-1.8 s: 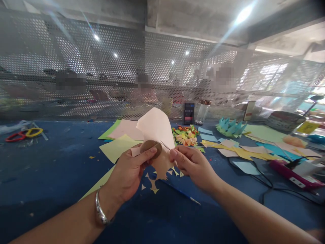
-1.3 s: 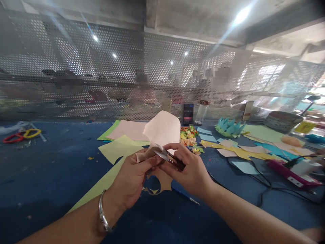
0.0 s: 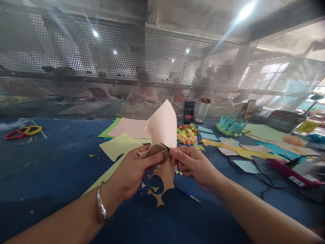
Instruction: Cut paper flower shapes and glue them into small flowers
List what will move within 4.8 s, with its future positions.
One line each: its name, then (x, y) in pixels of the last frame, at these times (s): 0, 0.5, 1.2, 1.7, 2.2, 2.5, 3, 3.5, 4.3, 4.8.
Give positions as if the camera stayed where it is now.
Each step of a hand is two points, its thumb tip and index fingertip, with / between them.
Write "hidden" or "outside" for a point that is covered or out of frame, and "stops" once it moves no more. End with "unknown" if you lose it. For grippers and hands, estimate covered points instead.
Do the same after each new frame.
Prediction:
pink paper sheet with cutouts: (164, 134) (164, 134) (169, 136) (172, 138) (174, 138) (176, 138) (176, 138) (177, 138) (177, 139) (178, 141)
large brown cardboard circle: (158, 153) (157, 154) (158, 153) (158, 154) (158, 156) (158, 156) (158, 157) (159, 156) (159, 158) (161, 160)
left hand: (167, 154)/(165, 153) (167, 155)/(165, 152) (166, 155)/(166, 152) (167, 155)/(166, 154) (166, 158)/(167, 155) (165, 156)/(167, 157) (168, 158)/(167, 155) (166, 157)/(166, 157) (166, 160)/(168, 159) (167, 163)/(169, 163)
right hand: (170, 148)/(176, 165) (170, 149)/(177, 165) (170, 150)/(179, 165) (170, 153)/(181, 165) (172, 153)/(183, 166) (172, 153)/(184, 165) (173, 153)/(183, 164) (173, 153)/(184, 165) (173, 155)/(185, 166) (172, 157)/(183, 167)

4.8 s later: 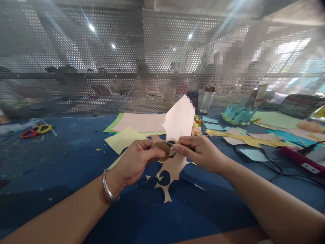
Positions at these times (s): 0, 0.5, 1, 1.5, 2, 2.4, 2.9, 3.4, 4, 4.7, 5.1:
pink paper sheet with cutouts: (179, 130) (179, 130) (176, 127) (180, 126) (177, 126) (177, 125) (180, 126) (184, 126) stops
large brown cardboard circle: (162, 150) (161, 150) (161, 150) (160, 143) (154, 141) (153, 140) (161, 147) stops
left hand: (169, 152)/(170, 152) (168, 152)/(168, 153) (172, 155)/(169, 151) (165, 140)/(168, 141) (160, 137)/(162, 142) (160, 138)/(161, 144) (169, 147)/(169, 153) (169, 146)/(169, 153) (169, 147)/(169, 149) (168, 146)/(169, 143) (168, 146)/(168, 150)
right hand: (173, 146)/(185, 157) (173, 146)/(187, 157) (167, 151)/(175, 154) (168, 146)/(173, 150) (171, 141)/(175, 155) (173, 141)/(177, 155) (172, 142)/(177, 157) (172, 142)/(177, 156) (173, 142)/(181, 155) (173, 142)/(183, 155) (173, 142)/(185, 155)

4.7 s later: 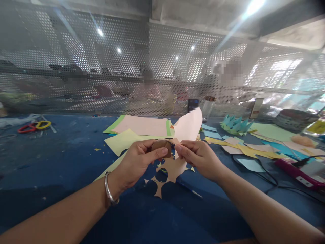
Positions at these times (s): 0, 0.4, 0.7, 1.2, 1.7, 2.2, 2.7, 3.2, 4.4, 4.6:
pink paper sheet with cutouts: (187, 133) (186, 133) (187, 134) (186, 134) (186, 135) (186, 136) (187, 136) (187, 153) (214, 156) (208, 155)
large brown cardboard circle: (161, 148) (162, 150) (162, 149) (160, 150) (160, 151) (161, 154) (160, 155) (161, 157) (166, 164) (163, 164)
small thread snips: (174, 144) (173, 144) (173, 144) (173, 145) (172, 146) (172, 148) (172, 148) (174, 145) (181, 146) (182, 145)
left hand: (170, 150)/(171, 148) (169, 151)/(169, 154) (169, 151)/(168, 155) (168, 151)/(169, 154) (169, 154)/(168, 156) (168, 156)/(166, 160) (168, 158)/(168, 160) (169, 162)/(170, 164) (173, 164)/(167, 174) (170, 163)/(168, 163)
right hand: (175, 146)/(184, 160) (175, 147)/(186, 160) (175, 146)/(186, 160) (174, 148)/(186, 161) (173, 149)/(184, 162) (173, 150)/(183, 163) (173, 151)/(184, 163) (172, 147)/(179, 158) (173, 149)/(176, 156) (176, 148)/(180, 155)

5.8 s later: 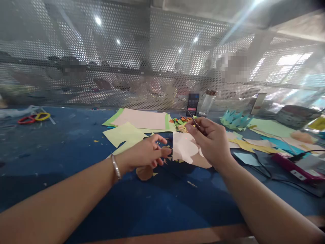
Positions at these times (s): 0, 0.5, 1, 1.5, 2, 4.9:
pink paper sheet with cutouts: (189, 149) (191, 138) (168, 105) (159, 128) (160, 130) (152, 120)
small thread snips: (196, 123) (207, 115) (191, 123) (187, 126) (185, 130) (173, 145)
left hand: (174, 151)/(168, 146) (176, 140)/(182, 138) (149, 121)/(149, 115) (152, 122)/(150, 117) (150, 121)/(148, 115) (122, 108)/(121, 111)
right hand: (188, 126)/(188, 130) (198, 120)/(197, 123) (185, 127)/(188, 133) (175, 134)/(181, 134) (173, 131)/(179, 136) (170, 148)/(173, 150)

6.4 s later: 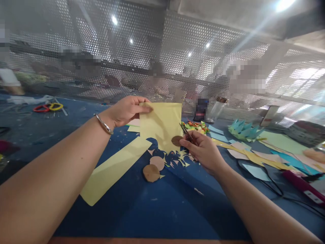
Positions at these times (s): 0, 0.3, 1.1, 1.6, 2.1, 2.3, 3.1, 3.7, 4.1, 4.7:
small thread snips: (187, 134) (196, 127) (194, 129) (188, 136) (186, 142) (185, 143) (183, 147) (189, 141) (189, 136) (191, 138)
yellow paper sheet with cutouts: (161, 125) (172, 113) (170, 110) (169, 117) (166, 120) (166, 121) (165, 125) (168, 123) (168, 125) (170, 129)
small brown cardboard circle: (177, 140) (184, 134) (182, 135) (178, 141) (177, 142) (175, 142) (173, 146) (175, 141) stops
left hand: (153, 109)/(154, 109) (160, 103)/(164, 109) (178, 131)/(182, 131) (182, 136)/(184, 137) (181, 139)/(183, 139) (180, 140)/(182, 141) (176, 138)/(178, 142) (182, 143)/(181, 140) (183, 142)/(187, 138) (182, 140)/(178, 140)
right hand: (180, 139)/(185, 142) (188, 133)/(192, 136) (185, 134)/(188, 137) (181, 142)/(184, 139) (178, 147)/(181, 139) (179, 148)/(179, 139) (177, 151)/(176, 142) (180, 145)/(182, 136) (182, 140)/(184, 142) (182, 142)/(186, 139)

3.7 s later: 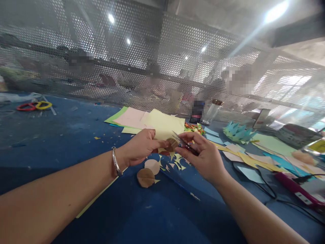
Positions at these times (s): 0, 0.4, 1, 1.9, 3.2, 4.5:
small thread snips: (185, 144) (185, 139) (187, 141) (178, 149) (192, 136) (196, 137)
yellow paper sheet with cutouts: (164, 125) (163, 127) (165, 131) (162, 127) (159, 120) (162, 115)
left hand: (178, 146)/(177, 143) (180, 145)/(183, 141) (178, 143)/(174, 143) (170, 140)/(180, 142) (178, 138)/(175, 148) (173, 136)/(170, 146)
right hand: (176, 149)/(178, 139) (178, 142)/(180, 145) (178, 145)/(182, 142) (172, 152)/(170, 141) (179, 139)/(183, 141) (180, 138)/(185, 138)

